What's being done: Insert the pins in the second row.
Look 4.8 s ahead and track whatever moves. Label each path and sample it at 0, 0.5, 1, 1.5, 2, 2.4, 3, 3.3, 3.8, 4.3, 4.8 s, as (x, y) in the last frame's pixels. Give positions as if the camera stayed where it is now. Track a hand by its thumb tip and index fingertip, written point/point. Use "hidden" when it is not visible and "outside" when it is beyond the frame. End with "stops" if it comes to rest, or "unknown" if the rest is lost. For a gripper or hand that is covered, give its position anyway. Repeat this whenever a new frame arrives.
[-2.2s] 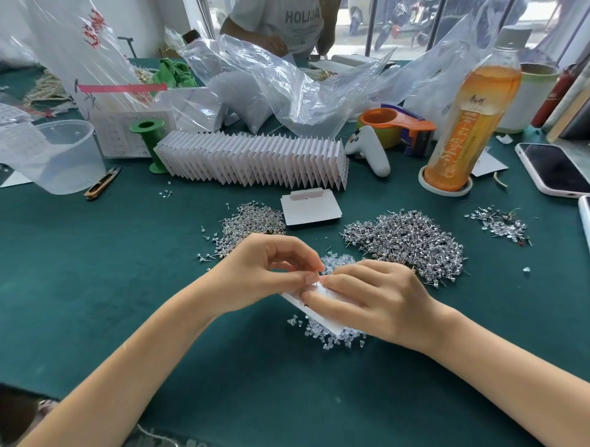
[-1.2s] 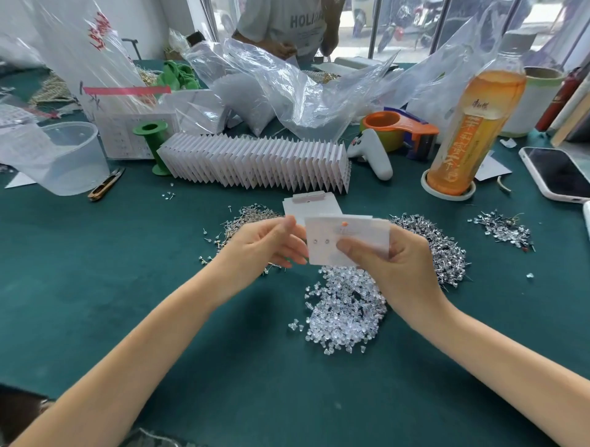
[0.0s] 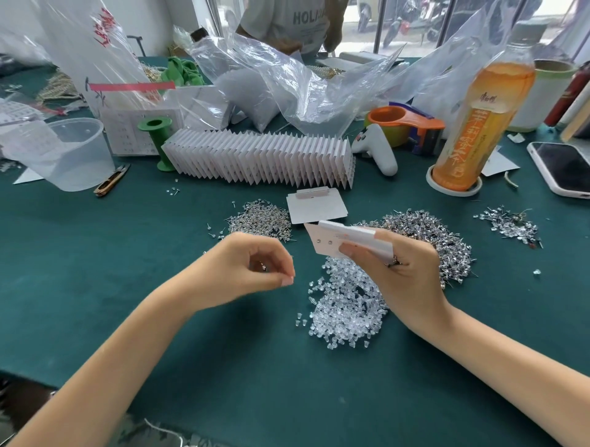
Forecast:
white earring display card: (348, 242) (318, 294) (318, 299) (318, 301) (304, 291) (308, 293) (313, 293) (312, 294) (315, 287) (320, 236) (256, 220)
left hand: (291, 285)/(292, 279) (329, 271)/(335, 265) (329, 283)/(339, 278) (328, 286)/(337, 280) (321, 277)/(327, 277) (323, 274)/(325, 276) (324, 273)/(329, 275) (325, 276)/(331, 277) (326, 279)/(333, 263) (323, 274)/(334, 209) (267, 241)/(258, 187)
right hand: (344, 247)/(341, 227) (327, 275)/(314, 276) (326, 275)/(315, 280) (326, 275)/(316, 282) (318, 281)/(303, 274) (330, 273)/(308, 280) (336, 266)/(316, 279) (330, 269)/(314, 281) (330, 270)/(314, 280) (321, 239)/(317, 222) (296, 232)/(300, 234)

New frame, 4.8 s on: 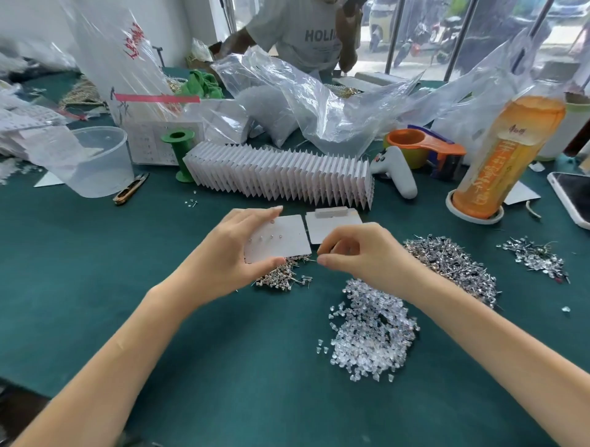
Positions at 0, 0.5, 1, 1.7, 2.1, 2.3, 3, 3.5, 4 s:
white earring display card: (277, 240) (279, 248) (278, 249) (298, 264) (294, 262) (293, 259) (278, 242) (278, 242) (290, 259)
small silver stud pin: hidden (310, 282) (308, 277) (315, 254) (311, 257) (309, 255) (292, 237) (293, 237) (306, 256)
small silver stud pin: hidden hidden hidden hidden hidden hidden hidden (308, 276) (317, 244)
left hand: (287, 262)/(280, 205) (286, 268)/(282, 212) (286, 271)/(283, 214) (303, 288)/(305, 228) (301, 285)/(301, 223) (301, 283)/(298, 219) (289, 266)/(278, 204) (289, 265)/(280, 205) (296, 284)/(295, 219)
right hand: (317, 254)/(321, 256) (307, 282)/(312, 281) (309, 278)/(311, 280) (319, 254)/(321, 253) (318, 260)/(318, 258) (319, 252)/(316, 248) (310, 278)/(302, 271) (311, 275)/(308, 273) (317, 246)/(319, 245)

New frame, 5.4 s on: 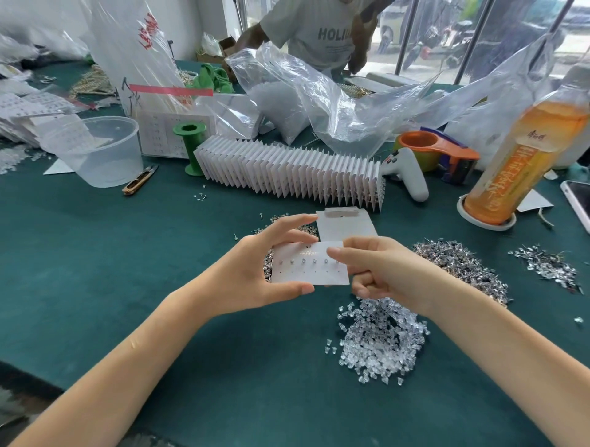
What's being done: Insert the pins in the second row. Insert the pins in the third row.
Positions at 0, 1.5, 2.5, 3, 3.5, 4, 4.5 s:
white earring display card: (310, 264) (357, 242) (321, 305) stops
left hand: (312, 288)/(315, 217) (327, 339)/(333, 336) (336, 288)/(336, 287) (337, 291)/(338, 290) (333, 296)/(338, 295) stops
right hand: (323, 252)/(337, 263) (376, 243)/(383, 239) (345, 292)/(341, 297) stops

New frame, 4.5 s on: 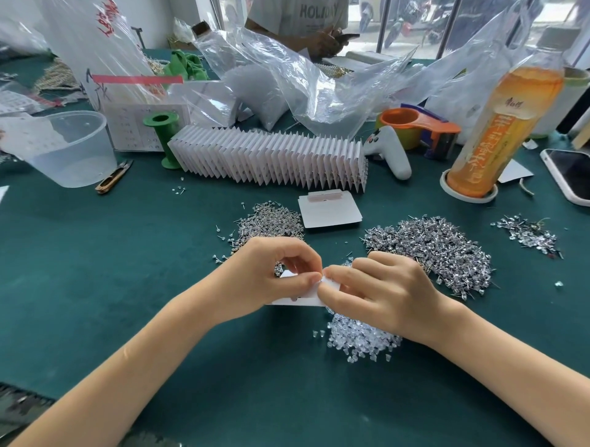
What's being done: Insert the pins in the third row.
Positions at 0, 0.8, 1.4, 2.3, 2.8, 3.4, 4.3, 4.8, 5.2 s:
white earring display card: (303, 290) (328, 229) (330, 232) (299, 280) (293, 292) (291, 294) (283, 290) (284, 294) (285, 295)
left hand: (318, 278)/(321, 278) (292, 245)/(292, 260) (314, 334)/(320, 329) (313, 252)/(313, 240) (322, 273)/(327, 262) (321, 275)/(325, 264) (312, 270)/(320, 253) (312, 272)/(322, 257) (310, 278)/(319, 265)
right hand: (333, 272)/(324, 282) (350, 230)/(351, 227) (350, 233)/(355, 227) (334, 271)/(323, 277) (327, 274)/(317, 283) (330, 278)/(317, 287) (331, 272)/(308, 283) (325, 277)/(306, 289) (331, 273)/(303, 287)

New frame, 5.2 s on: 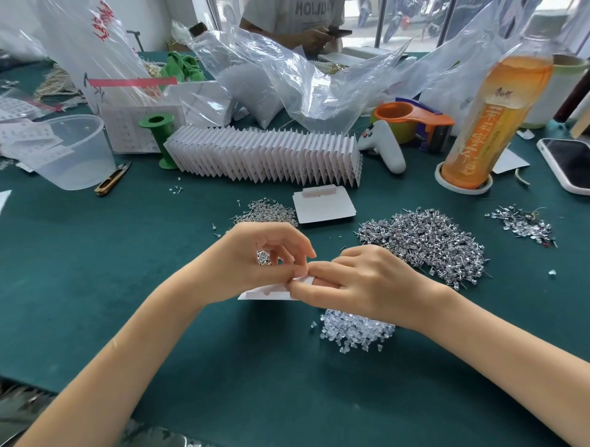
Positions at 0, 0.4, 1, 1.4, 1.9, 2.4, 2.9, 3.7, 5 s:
white earring display card: (278, 288) (283, 285) (311, 228) (316, 223) (371, 219) (357, 225) (371, 242) (370, 244) (361, 233)
large silver stud pin: hidden hidden hidden hidden hidden (396, 261) (360, 246) (350, 254) (338, 242)
left hand: (303, 272)/(311, 259) (307, 272)/(314, 256) (312, 260)/(309, 199) (321, 248)/(313, 190) (381, 241)/(367, 179) (368, 247)/(353, 186) (384, 268)/(370, 177) (373, 267)/(369, 180) (375, 257)/(349, 173)
right hand: (323, 266)/(296, 280) (323, 262)/(299, 276) (334, 226)/(321, 215) (368, 204)/(363, 208) (399, 267)/(401, 262) (399, 258)/(399, 258) (368, 248)/(370, 252) (361, 257)/(352, 253) (404, 241)/(409, 239)

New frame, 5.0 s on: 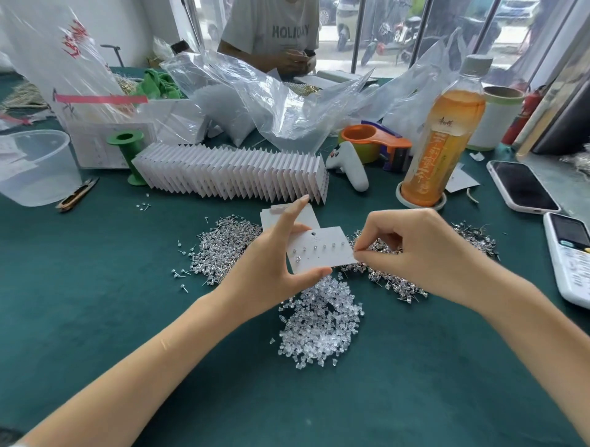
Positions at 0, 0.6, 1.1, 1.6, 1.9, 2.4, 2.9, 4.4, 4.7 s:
white earring display card: (319, 250) (331, 265) (327, 257) (323, 232) (334, 236) (339, 244) (348, 238) (326, 329) (317, 338)
large silver stud pin: (298, 259) (309, 273) (305, 266) (301, 246) (310, 252) hidden hidden hidden hidden
large silver stud pin: (354, 254) (325, 267) (316, 264) (312, 243) hidden hidden hidden hidden hidden
left hand: (332, 273)/(308, 193) (342, 287)/(327, 205) (339, 279)/(318, 199) (342, 254)/(304, 177) (342, 255)/(312, 181) (345, 271)/(324, 188) (349, 282)/(330, 184) (289, 281)/(294, 275) (313, 288)/(314, 282)
right hand: (357, 257)/(360, 256) (333, 271)/(336, 271) (332, 258)/(324, 248) (322, 254)/(320, 260) (319, 247)/(323, 265) (316, 259)/(307, 250) (321, 257)/(320, 246) (333, 292)/(329, 303) (321, 294)/(317, 304)

